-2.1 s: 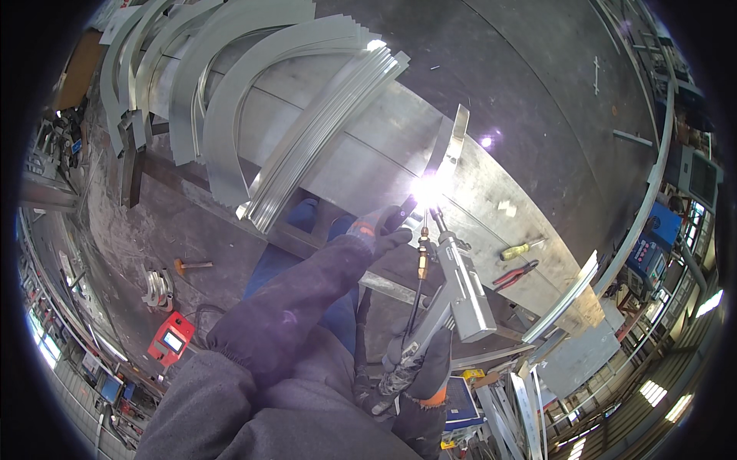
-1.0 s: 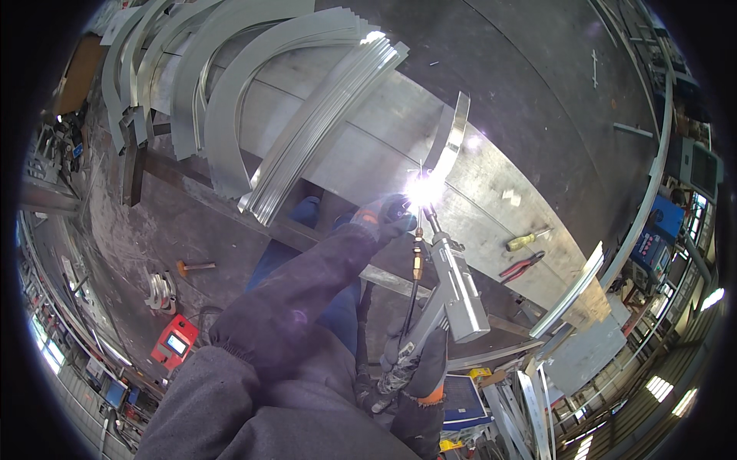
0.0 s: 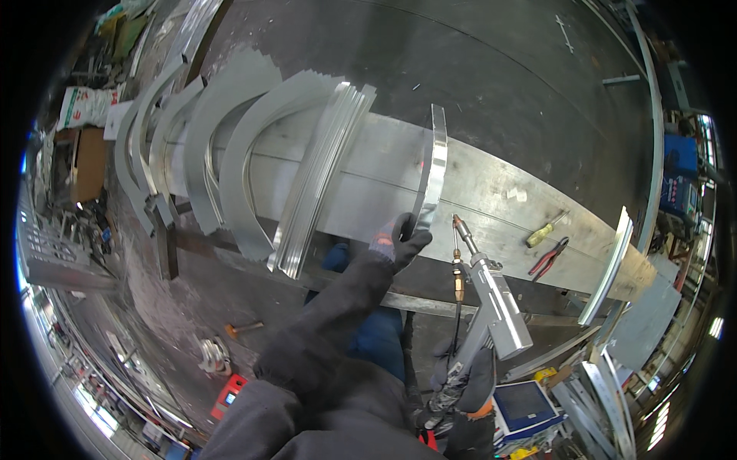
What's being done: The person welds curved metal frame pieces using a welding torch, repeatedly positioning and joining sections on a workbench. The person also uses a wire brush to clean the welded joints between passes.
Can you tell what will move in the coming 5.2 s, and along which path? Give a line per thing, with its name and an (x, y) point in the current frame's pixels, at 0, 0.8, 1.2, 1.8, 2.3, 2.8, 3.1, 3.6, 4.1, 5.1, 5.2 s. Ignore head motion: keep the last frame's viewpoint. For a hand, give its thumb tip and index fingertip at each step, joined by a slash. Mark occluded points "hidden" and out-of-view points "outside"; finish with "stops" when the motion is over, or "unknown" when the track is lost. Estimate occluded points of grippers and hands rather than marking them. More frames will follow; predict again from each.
handheld laser welding gun: (494, 301) (514, 219) (510, 209) (506, 210) (506, 224) (505, 230) (504, 232) (503, 241) (501, 248) (497, 265) (497, 267)
curved metal frame piece: (433, 172) (434, 190) (436, 188) (436, 185) (436, 185) (436, 185) (436, 185) (436, 184) stops
left hand: (428, 235)/(416, 226) (422, 268)/(411, 254) (421, 270)/(408, 257) (423, 268)/(409, 255) (422, 270)/(408, 253) (422, 268)/(409, 254) (422, 269)/(409, 254) (422, 266)/(410, 251) (421, 264)/(409, 250) stops
right hand: (488, 351)/(444, 353) (526, 258)/(467, 282) (525, 246)/(464, 273) (523, 246)/(463, 276) (520, 260)/(464, 289) (518, 267)/(461, 295) (516, 270)/(460, 298) (512, 278)/(455, 308) (511, 288)/(454, 312) (502, 304)/(450, 321) (501, 306)/(447, 325)

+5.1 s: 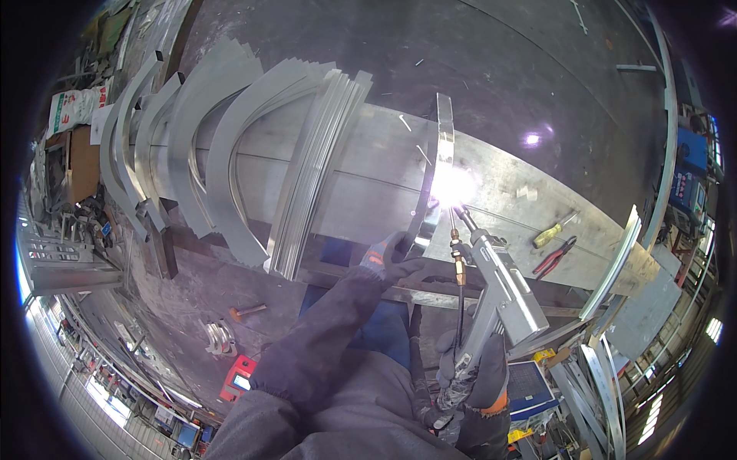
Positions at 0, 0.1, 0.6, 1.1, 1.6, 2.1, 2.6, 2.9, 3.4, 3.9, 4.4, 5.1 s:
handheld laser welding gun: (501, 287) (500, 289) (496, 298) (493, 306) (488, 312) (482, 320) (476, 324) (484, 332) (497, 291) (496, 273) (494, 270) (492, 279)
left hand: (420, 262)/(410, 244) (421, 260)/(410, 243) (422, 259)/(411, 238) (422, 260)/(414, 235) (420, 258)/(409, 231) (419, 256)/(416, 234) (418, 248)/(413, 231) (426, 239)/(417, 226) (412, 255)/(405, 225) stops
right hand: (502, 332)/(448, 341) (501, 333)/(445, 344) (496, 342)/(441, 354) (491, 347)/(436, 357) (486, 352)/(436, 360) (481, 356)/(430, 368) (470, 362)/(430, 366) (479, 381)/(428, 371) (490, 340)/(432, 340) (488, 327)/(462, 293) (487, 323)/(459, 294) (486, 331)/(434, 334)

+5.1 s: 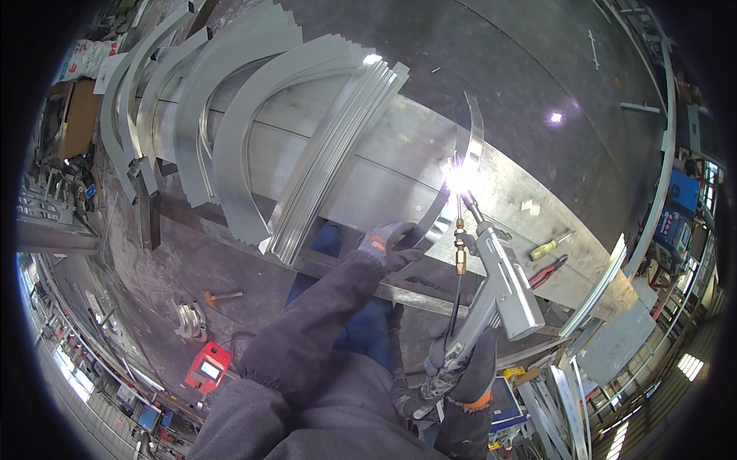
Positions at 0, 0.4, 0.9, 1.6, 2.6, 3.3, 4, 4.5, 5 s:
handheld laser welding gun: (504, 279) (500, 288) (494, 296) (486, 306) (477, 316) (487, 310) (485, 302) (485, 302) (478, 313)
right hand: (497, 329)/(441, 331) (493, 334)/(438, 338) (487, 341)/(437, 335) (477, 349)/(425, 346) (467, 354)/(417, 358) (482, 351)/(426, 349) (472, 346)/(427, 341) (466, 349)/(441, 340) (468, 354)/(421, 352)

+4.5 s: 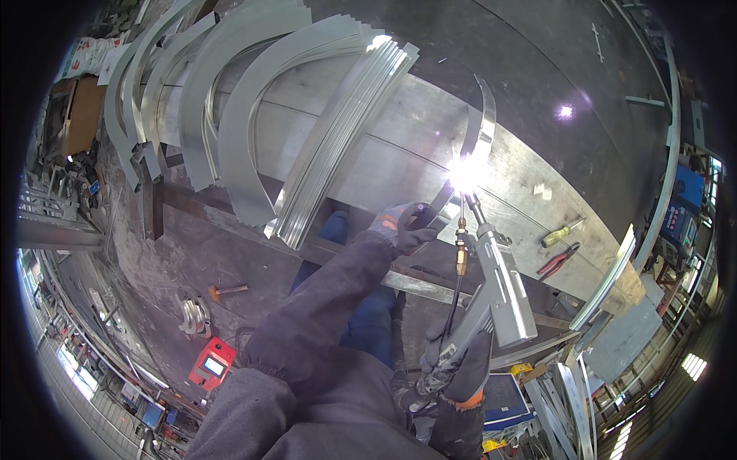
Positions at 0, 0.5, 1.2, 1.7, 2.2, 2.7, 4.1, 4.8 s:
handheld laser welding gun: (501, 286) (495, 295) (514, 294) (531, 257) (529, 254) (527, 258) (506, 281) (495, 291)
curved metal frame piece: (473, 155) (473, 154) (468, 145) (466, 145) (467, 144) (467, 144) stops
left hand: (435, 233)/(428, 213) (434, 234)/(427, 214) (437, 214)/(431, 196) (433, 215)/(428, 199) (436, 215)/(430, 200) (436, 213)/(431, 199) (441, 213)/(438, 202) (439, 210)/(438, 193)
right hand: (482, 335)/(455, 328) (486, 339)/(435, 339) (506, 337)/(446, 336) (523, 302)/(477, 285) (527, 297)/(467, 298) (524, 301)/(467, 305) (496, 324)/(469, 304) (483, 333)/(451, 323)

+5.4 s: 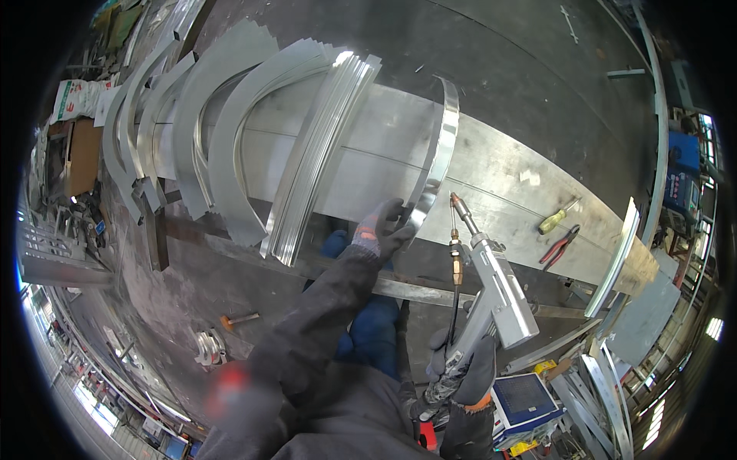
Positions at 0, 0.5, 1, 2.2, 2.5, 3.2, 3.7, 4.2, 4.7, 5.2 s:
handheld laser welding gun: (497, 292) (511, 236) (505, 219) (498, 235) (495, 241) (496, 229) (493, 210) (490, 211) (487, 223) (484, 234)
curved metal frame piece: (440, 153) (436, 143) (441, 142) stops
right hand: (486, 340)/(449, 329) (509, 283)/(469, 265) (506, 259)/(465, 251) (501, 276)/(445, 294) (499, 281)/(443, 296) (497, 272)/(437, 289) (492, 253)/(437, 271) (486, 257)/(439, 266) (483, 268)/(438, 272) (480, 279)/(432, 289)

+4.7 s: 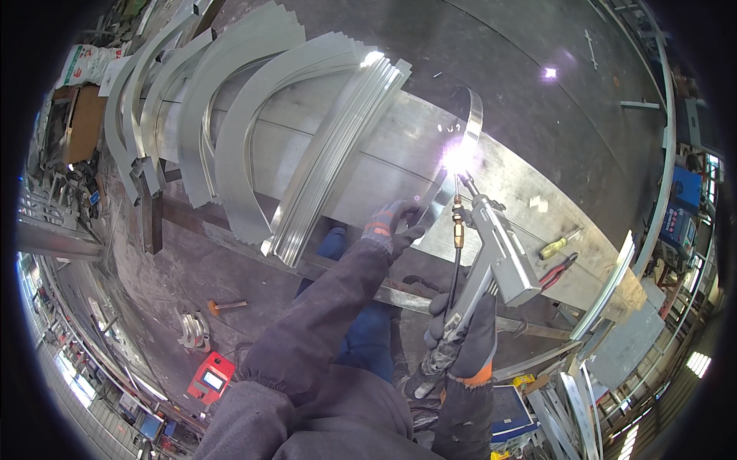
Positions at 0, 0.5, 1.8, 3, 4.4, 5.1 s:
handheld laser welding gun: (501, 252) (495, 262) (504, 273) (501, 253) (484, 279) (485, 346)
right hand: (492, 295)/(446, 293) (487, 306)/(439, 309) (496, 316)/(439, 324) (491, 296)/(440, 301) (477, 319)/(425, 327) (472, 382)/(446, 374)

